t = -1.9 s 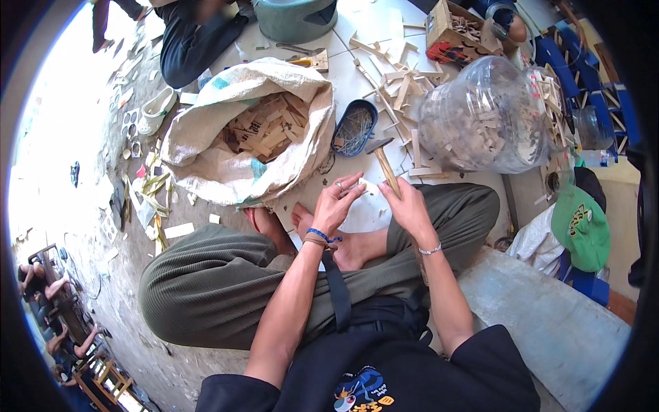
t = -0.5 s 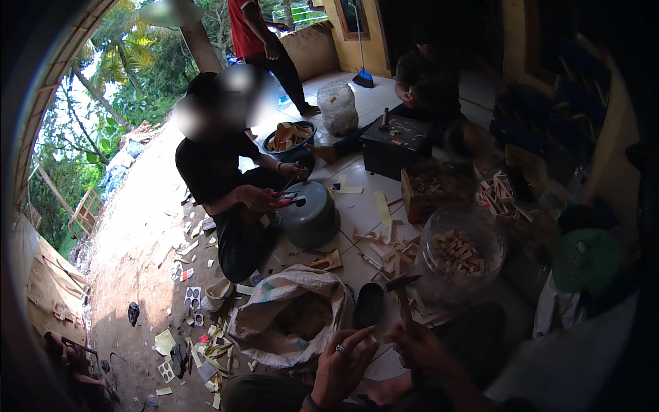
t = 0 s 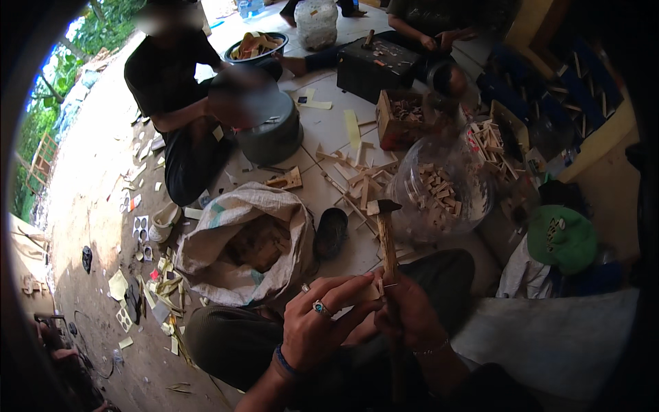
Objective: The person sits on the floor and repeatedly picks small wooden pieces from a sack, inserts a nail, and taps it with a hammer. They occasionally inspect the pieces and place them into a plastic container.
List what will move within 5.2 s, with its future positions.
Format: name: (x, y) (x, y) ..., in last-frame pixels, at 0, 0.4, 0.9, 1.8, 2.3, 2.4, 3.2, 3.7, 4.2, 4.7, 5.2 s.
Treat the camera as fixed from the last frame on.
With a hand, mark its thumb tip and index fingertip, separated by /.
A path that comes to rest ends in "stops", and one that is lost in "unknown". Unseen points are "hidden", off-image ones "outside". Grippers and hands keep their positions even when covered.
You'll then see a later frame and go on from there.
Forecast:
hammer with wooden handle: (390, 266) (390, 271) (391, 277) (392, 278) (391, 278) (392, 277) (390, 278) (390, 278) (389, 278) (410, 289) (440, 277)
small wooden strip assembly: (371, 289) (373, 297) (375, 302) (377, 305) (376, 305) (375, 303) (358, 295) (356, 292) (358, 297) (341, 273) (340, 274)
thin metal nail: (390, 285) (396, 293) (395, 298) (397, 300) (396, 300) (393, 300) hidden hidden hidden hidden hidden
left hand: (376, 309)/(371, 272) (372, 309)/(370, 276) (372, 314)/(373, 284) (371, 316)/(376, 288) (370, 315)/(373, 284) (369, 315)/(372, 285) (356, 305)/(357, 279) (355, 305)/(353, 278) (355, 303)/(356, 282) (329, 286)/(330, 267) (325, 284)/(328, 265)
right hand: (385, 278)/(369, 280) (388, 280)/(369, 283) (388, 282)/(371, 289) (388, 284)/(371, 290) (388, 285)/(372, 292) (387, 284)/(373, 292) (370, 281)/(362, 294) (369, 279)/(362, 295) (369, 281)/(360, 294) (405, 301)/(409, 259) (422, 294)/(426, 248)

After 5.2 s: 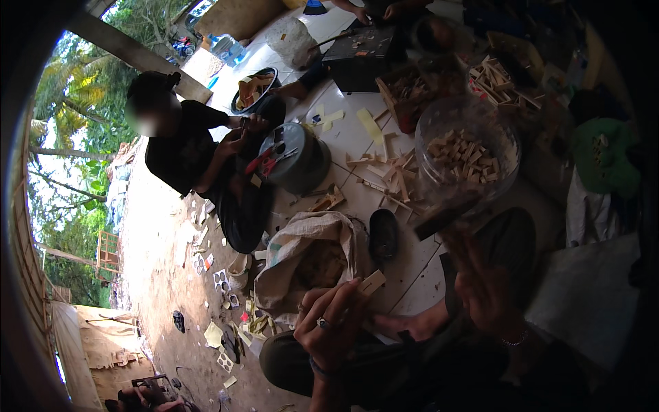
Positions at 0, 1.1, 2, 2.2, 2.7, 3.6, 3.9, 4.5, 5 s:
hammer with wooden handle: (468, 263) (407, 266) (431, 243) (432, 247) (438, 249) (440, 249) (454, 260) (451, 274) (451, 273)
small wooden strip assembly: (371, 283) (374, 294) (414, 251) (417, 255) (421, 257) stops
left hand: (362, 294)/(353, 280) (375, 302)/(360, 281) (412, 257)/(409, 245) (415, 260)/(412, 250) (420, 262)/(417, 251) stops
right hand: (453, 285)/(446, 235) (386, 285)/(390, 286) (418, 249)/(430, 253) (420, 251)/(431, 257) (425, 253)/(432, 256) (430, 253)/(439, 251) (449, 279)/(449, 253) (460, 286)/(450, 264) (461, 285)/(451, 264)

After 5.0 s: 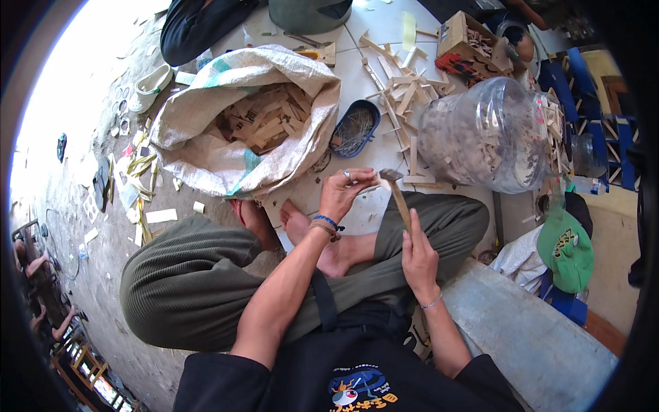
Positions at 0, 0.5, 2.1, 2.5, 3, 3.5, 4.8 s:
hammer with wooden handle: (406, 216) (400, 216) (418, 212) (421, 211) (399, 213) (420, 204) (517, 226)
small wooden strip assembly: (381, 182) (377, 179) (383, 177) (383, 176) (377, 176) (385, 175) (479, 235)
left hand: (367, 181)/(372, 173) (367, 181)/(372, 174) (374, 181)/(367, 158) (373, 180)/(366, 156) (374, 179)/(366, 155) (377, 178)/(370, 158) (465, 254)/(505, 220)
right hand: (406, 234)/(414, 208) (405, 235)/(411, 209) (412, 230)/(423, 205) (412, 229)/(425, 205) (404, 230)/(410, 204) (415, 219)/(429, 195) (507, 234)/(480, 249)

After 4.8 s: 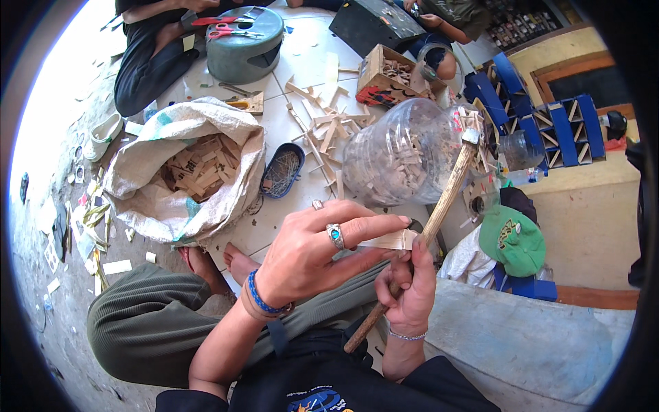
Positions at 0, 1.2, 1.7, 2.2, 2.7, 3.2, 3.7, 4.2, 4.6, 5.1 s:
hammer with wooden handle: (432, 227) (429, 223) (429, 224) (428, 224) (395, 217) (346, 242) (369, 291) (369, 283) (370, 294) (371, 307)
small wooden strip assembly: (391, 241) (395, 240) (396, 240) (394, 239) (332, 191) (289, 222) hidden hidden hidden hidden
left hand: (380, 260)/(404, 220) (379, 258)/(404, 220) (379, 257)/(403, 220) (377, 254)/(403, 220) (327, 208)/(337, 174) (278, 230)/(277, 218) (283, 238)/(281, 211) (294, 239)/(296, 208) (283, 244)/(270, 197) (289, 259)/(281, 248)
right hand: (423, 236)/(400, 255) (421, 233)/(398, 255) (422, 233)/(398, 256) (421, 233)/(397, 255) (371, 227)/(367, 213) (338, 247)/(345, 241) (366, 301)/(374, 294) (365, 278)/(381, 265) (343, 247)/(356, 229) (229, 175)/(225, 164)

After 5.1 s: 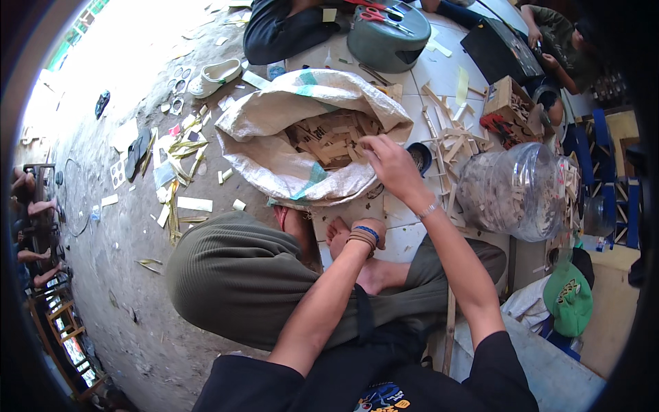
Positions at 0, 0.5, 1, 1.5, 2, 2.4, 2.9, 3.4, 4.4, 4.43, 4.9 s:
small wooden strip assembly: hidden hidden hidden (393, 212) (406, 208) (400, 210) (396, 205) (407, 214) (410, 215) (410, 215) (415, 216)
small flat wooden piece: hidden hidden (336, 126) (432, 205) (427, 216) (421, 218) stops
left hand: (381, 250)/(375, 237) (393, 248)/(382, 222) (381, 232)/(382, 197) (398, 220)/(396, 211) (398, 208)/(404, 194) (396, 215)/(405, 201) (390, 211)/(392, 199) (403, 216)/(405, 204) (410, 224)/(411, 209) (410, 224)/(411, 209) (415, 225)/(415, 209)
right hand: (366, 155)/(363, 143) (351, 131)/(337, 117) (340, 129)/(337, 122) (431, 205)/(427, 200) (421, 218)/(421, 211) (422, 214)/(421, 210) (422, 214)/(424, 216) (416, 213)/(419, 211) (418, 210)/(421, 207) (418, 209)/(421, 207) (423, 210)/(426, 209)

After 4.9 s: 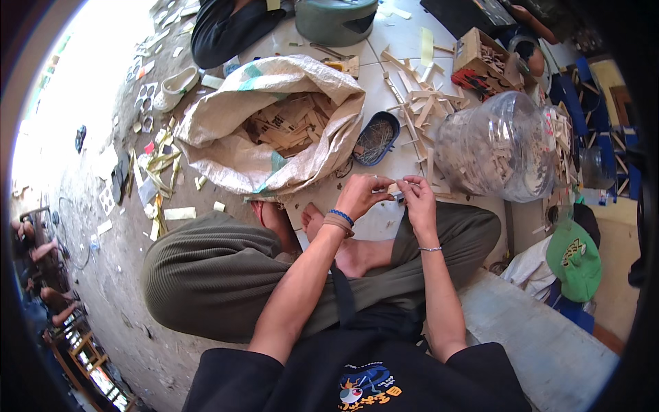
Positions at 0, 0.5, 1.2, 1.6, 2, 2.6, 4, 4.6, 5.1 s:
right hand: (400, 181)/(404, 179) (402, 181)/(405, 180) (402, 181)/(405, 179) (401, 180)/(404, 180) (400, 180)/(405, 180) (399, 180)/(404, 179) (380, 144)/(381, 143) (379, 147)/(383, 141) (405, 171)/(409, 170)

